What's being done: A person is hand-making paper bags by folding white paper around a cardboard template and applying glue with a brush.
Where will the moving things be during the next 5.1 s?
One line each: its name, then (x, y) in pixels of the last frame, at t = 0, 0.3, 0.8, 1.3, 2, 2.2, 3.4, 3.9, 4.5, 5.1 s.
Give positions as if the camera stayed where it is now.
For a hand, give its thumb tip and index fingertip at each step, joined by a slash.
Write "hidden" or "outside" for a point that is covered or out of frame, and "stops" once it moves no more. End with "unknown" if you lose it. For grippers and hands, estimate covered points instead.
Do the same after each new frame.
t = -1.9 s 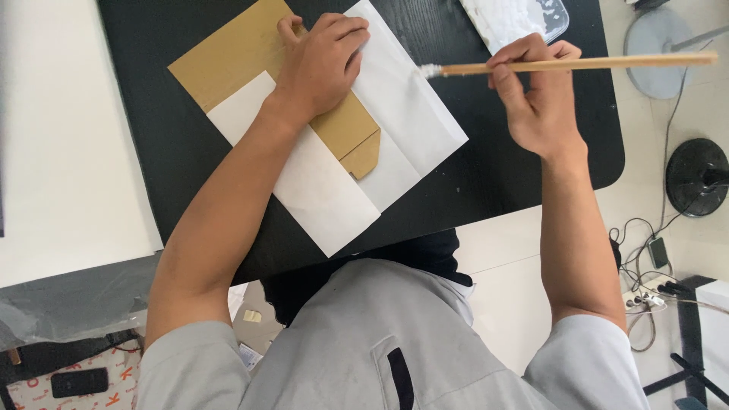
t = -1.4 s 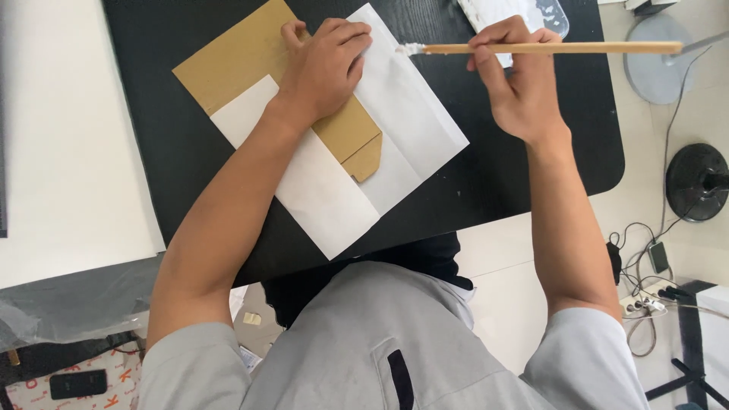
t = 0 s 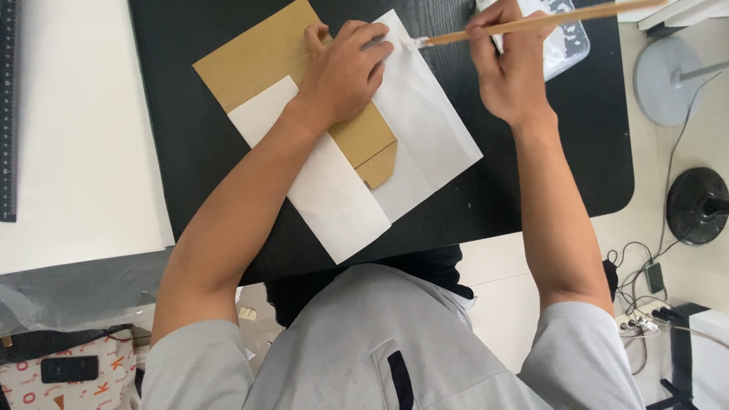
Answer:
wooden glue brush: (538, 22) (541, 27) (524, 41) (524, 58) (524, 18) (515, 26) (519, 24) (516, 24) (498, 12) (512, 15)
right hand: (475, 27)/(469, 29) (480, 22)/(478, 27) (467, 30)/(469, 27) (474, 48)/(468, 44) (469, 15)/(468, 7) (456, 22)/(453, 16) (457, 19)/(455, 13) (458, 23)/(452, 22) (463, 15)/(456, 15) (494, 19)/(483, 17)

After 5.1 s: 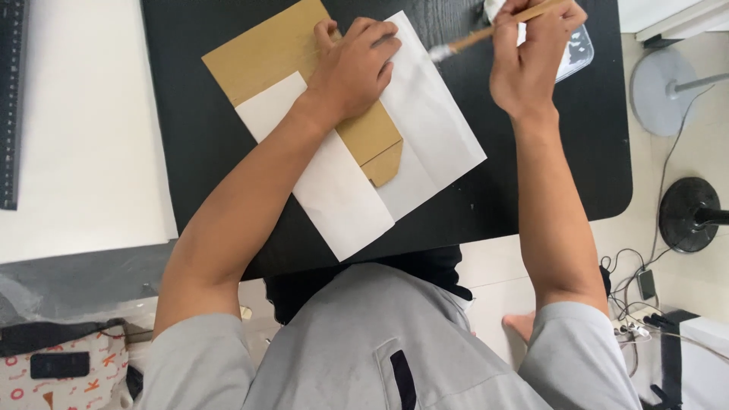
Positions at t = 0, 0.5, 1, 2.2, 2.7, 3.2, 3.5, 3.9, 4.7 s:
wooden glue brush: (524, 16) (536, 10) (533, 33) (571, 71) (610, 101) (617, 122) (682, 62) (643, 28) (575, 109)
left hand: (389, 58)/(396, 42) (387, 59)/(394, 44) (388, 57)/(396, 42) (387, 53)/(394, 34) (389, 54)/(398, 35) (388, 51)/(396, 34) (394, 43)/(398, 39) unknown
right hand: (506, 19)/(495, 17) (486, 13)/(480, 8) (496, 39)/(489, 43) (532, 80)/(526, 80) (555, 100)/(548, 101) (556, 123)/(552, 123) (659, 58)/(657, 52) (607, 30)/(607, 30) (583, 155)/(595, 130)

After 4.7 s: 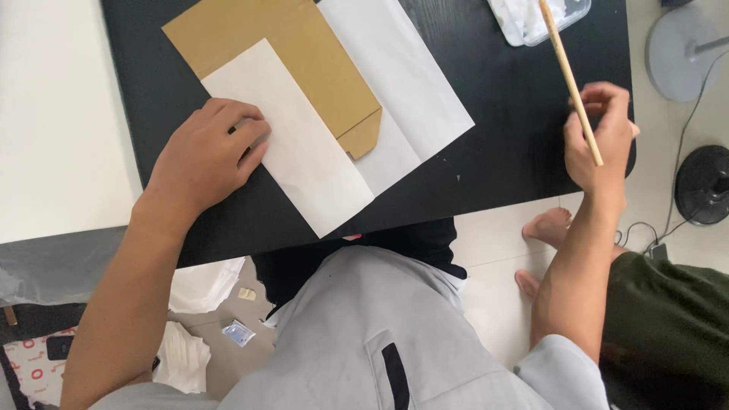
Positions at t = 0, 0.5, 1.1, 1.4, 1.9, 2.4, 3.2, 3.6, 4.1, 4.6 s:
folded white paper sheet: (337, 112) (337, 112) (338, 110) (342, 102) (349, 91) (343, 96) (354, 91) stops
brown cardboard template: (285, 55) (285, 55) (285, 55) (285, 55) (285, 55) (285, 55) (285, 55) (285, 55) (285, 55) (237, 34)
left hand: (258, 137)/(260, 128) (267, 141)/(266, 131) (270, 144)/(268, 133) (270, 146)/(270, 133) (284, 143)/(281, 131) (325, 149)/(325, 112) (331, 144)/(331, 102) (331, 144)/(332, 101) (332, 144)/(329, 92) (332, 144)/(332, 92)
right hand: (577, 120)/(589, 92) (465, 180)/(441, 164) (486, 136)/(488, 78) (455, 25)/(442, 17) outside (385, 53)/(389, 56) (365, 83)/(376, 91) (368, 80)/(378, 88) (369, 76)/(378, 82) (368, 82)/(379, 90)

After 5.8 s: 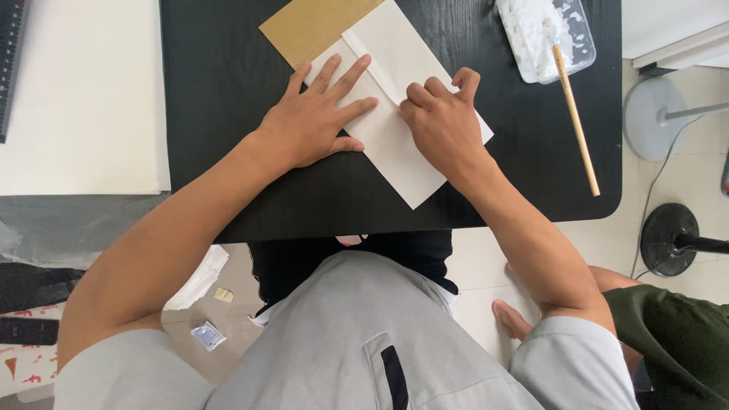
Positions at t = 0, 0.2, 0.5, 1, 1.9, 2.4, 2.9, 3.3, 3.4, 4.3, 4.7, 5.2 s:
folded white paper sheet: (399, 101) (398, 101) (395, 101) (400, 101) (403, 99) (389, 110) (383, 92) (384, 94) (385, 92) (381, 94) (378, 96) (373, 98)
brown cardboard template: (314, 25) (314, 25) (314, 25) (314, 25) (314, 25) (330, 14) outside outside outside outside (289, 35) (289, 35)
left hand: (362, 145)/(371, 99) (362, 146)/(370, 99) (360, 147)/(367, 102) (363, 147)/(374, 98) (364, 143)/(372, 95) (356, 100)/(351, 84) (348, 57)/(325, 7) (361, 84)/(357, 59) (359, 84)/(351, 59) (344, 51)/(323, 12) (373, 108)/(374, 74) (408, 206)/(409, 166)
right hand: (409, 101)/(410, 108) (407, 103)/(409, 109) (401, 112)/(397, 114) (378, 60)/(373, 23) (410, 201)/(441, 148) (470, 168)/(466, 163) (404, 58)/(389, 37) (402, 61)/(386, 39) (402, 62)/(386, 38) (399, 62)/(386, 39) stops

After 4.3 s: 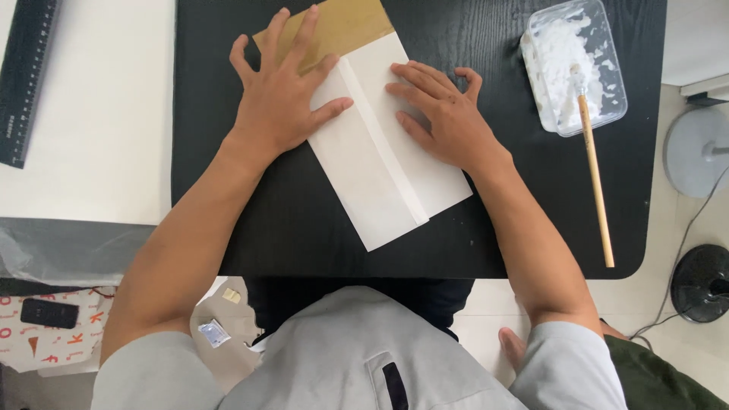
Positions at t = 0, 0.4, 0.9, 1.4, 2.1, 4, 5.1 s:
brown cardboard template: (328, 28) (290, 88) (290, 88) (290, 88) (290, 88) hidden hidden
left hand: (348, 97)/(330, 57) (373, 157)/(376, 123) (402, 259)/(406, 217) (409, 278)/(413, 238) (408, 262)/(408, 227) (400, 247)/(408, 218) (418, 223)/(417, 217)

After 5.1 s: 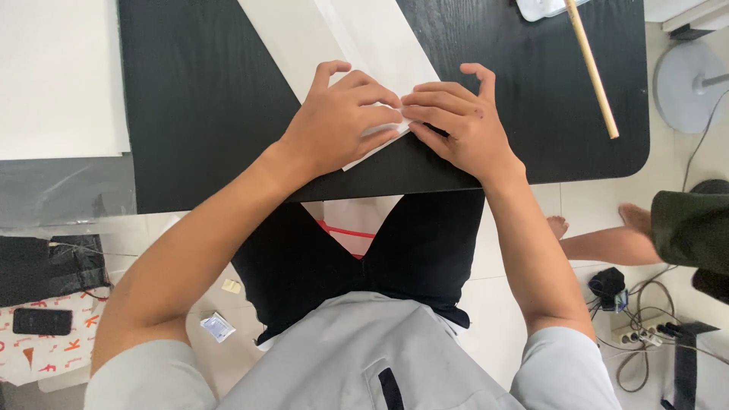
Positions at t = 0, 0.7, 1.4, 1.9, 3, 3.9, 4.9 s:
wooden glue brush: (585, 48) (592, 50) (692, 6) (621, 85) (568, 100) (585, 101) (657, 50)
folded white paper sheet: (345, 51) (349, 53) (361, 38) stops
left hand: (394, 127)/(393, 121) (401, 136)/(392, 136) (428, 93)/(416, 100) (430, 84)/(420, 96) (428, 87)/(420, 100) (424, 83)/(421, 97) (399, 106)/(412, 109)
right hand: (408, 120)/(405, 111) (554, 83)/(591, 53) (720, 16)/(681, 5) (661, 91)/(642, 85) (573, 92)/(566, 96) (593, 95)/(588, 95) (623, 35)/(635, 15)

